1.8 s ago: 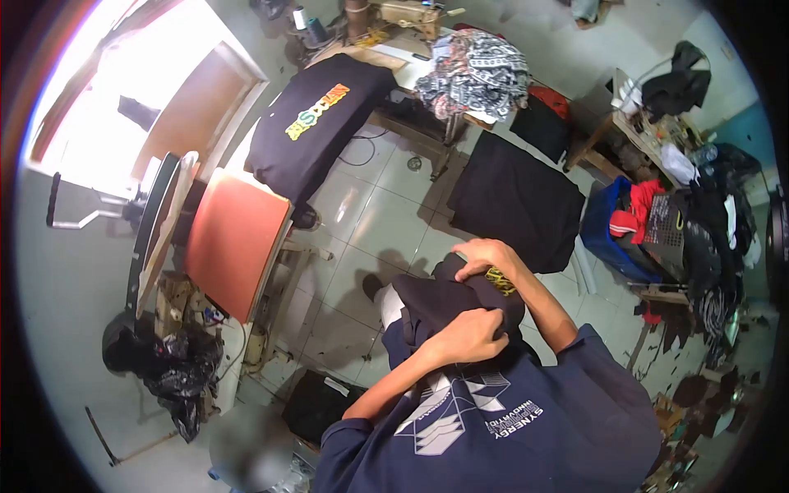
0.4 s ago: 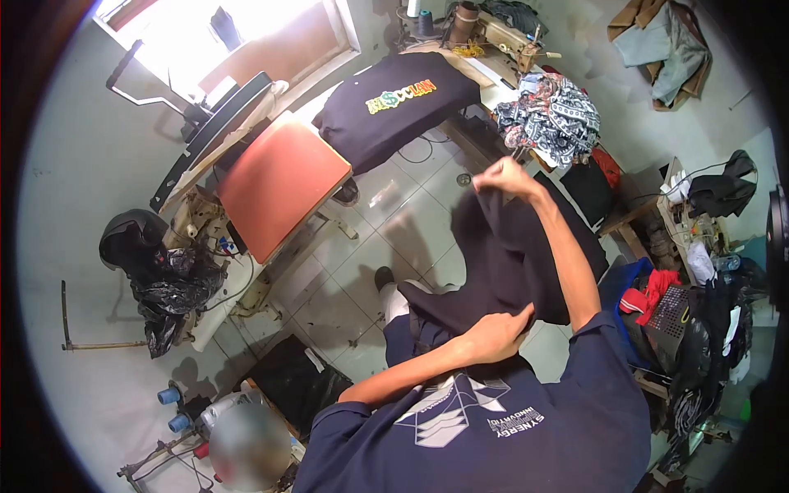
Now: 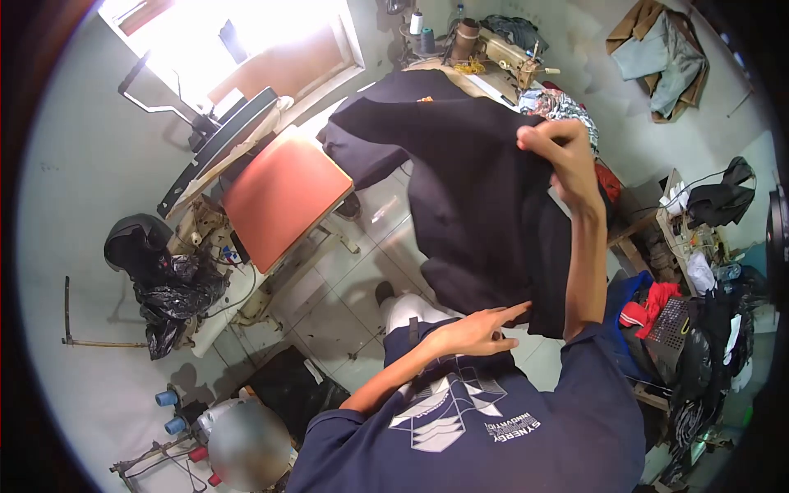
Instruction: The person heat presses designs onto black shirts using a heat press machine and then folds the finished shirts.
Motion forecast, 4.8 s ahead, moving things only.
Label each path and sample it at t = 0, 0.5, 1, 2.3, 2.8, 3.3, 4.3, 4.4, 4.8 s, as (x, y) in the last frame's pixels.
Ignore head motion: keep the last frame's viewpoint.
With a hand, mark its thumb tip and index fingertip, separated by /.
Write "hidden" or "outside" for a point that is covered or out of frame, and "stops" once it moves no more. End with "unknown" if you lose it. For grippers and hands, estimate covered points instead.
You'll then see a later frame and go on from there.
black shirt panel with yellow and red print: (478, 203) (479, 269) (474, 336) (567, 359) (585, 347) (564, 350) (508, 360) stops
left hand: (516, 343)/(522, 303) (425, 255)/(420, 210) (492, 330)/(513, 310) (538, 258)/(541, 256) (531, 293)/(532, 289) (504, 306)/(509, 304) (469, 391)/(474, 393) stops
right hand: (518, 139)/(517, 146) (532, 300)/(532, 291) (484, 360)/(483, 357) (605, 418)/(607, 404) (600, 397)/(595, 388) (579, 396)/(574, 387) (563, 331)/(564, 337) (564, 330)/(564, 336) (576, 333)/(574, 339)

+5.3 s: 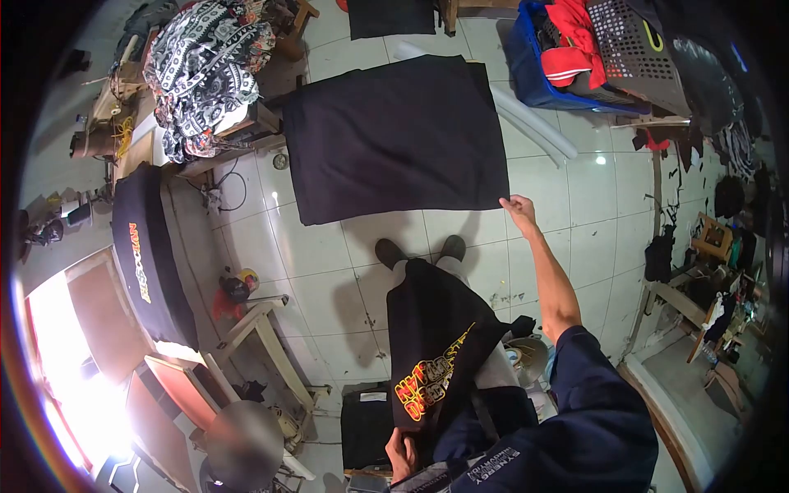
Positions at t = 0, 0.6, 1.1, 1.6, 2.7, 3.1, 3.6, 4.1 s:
black shirt panel with yellow and red print: (435, 341) (430, 340) (424, 376) (391, 394) (429, 355) (404, 330) (372, 332) (319, 342)
left hand: (404, 435)/(411, 430) (380, 424)/(383, 419) (361, 422)/(363, 419) (319, 447)/(321, 441) (267, 354)/(261, 338) (235, 321)/(230, 305) (240, 348)/(245, 333) (226, 310)/(228, 298)
right hand: (502, 196)/(509, 203) (468, 380)/(451, 362) (454, 400)/(422, 376) (466, 356)/(459, 344) (596, 273)/(597, 258) (601, 251)/(599, 228) (576, 280)/(573, 260) (574, 239)/(543, 226)

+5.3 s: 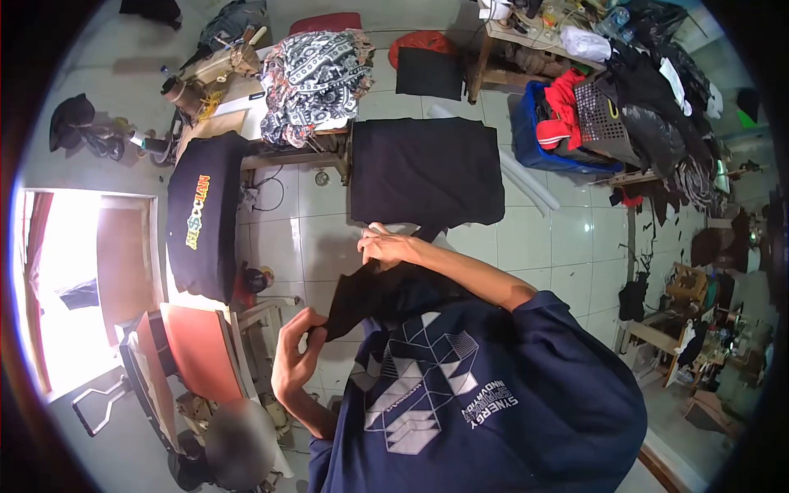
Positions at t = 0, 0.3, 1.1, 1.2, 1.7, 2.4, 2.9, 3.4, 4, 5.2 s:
black shirt panel with yellow and red print: (382, 290) (360, 285) (420, 255) (424, 263) (448, 262) (444, 219) (440, 215) (435, 205) (432, 204) (422, 208)
left hand: (323, 331)/(320, 325) (289, 330)/(288, 329) (341, 293)/(342, 285) (357, 303)/(357, 295) (360, 277)/(362, 270) (362, 199)/(363, 192) (353, 205)/(355, 198) (351, 193)/(353, 185) (350, 193)/(351, 185) (348, 175)/(349, 169)
right hand: (381, 270)/(369, 265) (402, 233)/(402, 227) (549, 238)/(549, 239) (553, 253)/(557, 259) (557, 253)/(565, 250) (559, 200)/(562, 195) (553, 194)/(559, 188) (551, 192)/(559, 188) (547, 204)/(556, 202) (537, 205)/(555, 207)

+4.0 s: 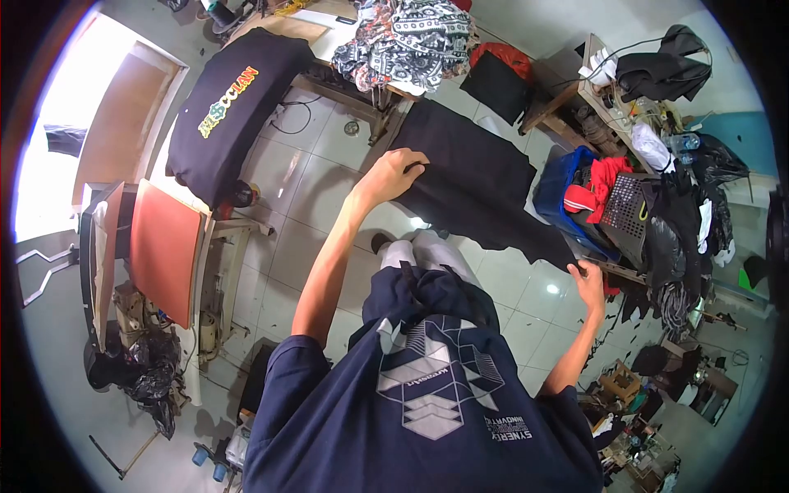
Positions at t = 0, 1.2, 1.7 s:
black shirt panel with yellow and red print: (485, 217) (472, 215) (494, 164)
left hand: (422, 168)/(425, 161) (426, 149)/(427, 144) (461, 94)/(462, 92)
right hand: (570, 266)/(576, 268) (561, 262)/(574, 271) (578, 194)/(583, 202)

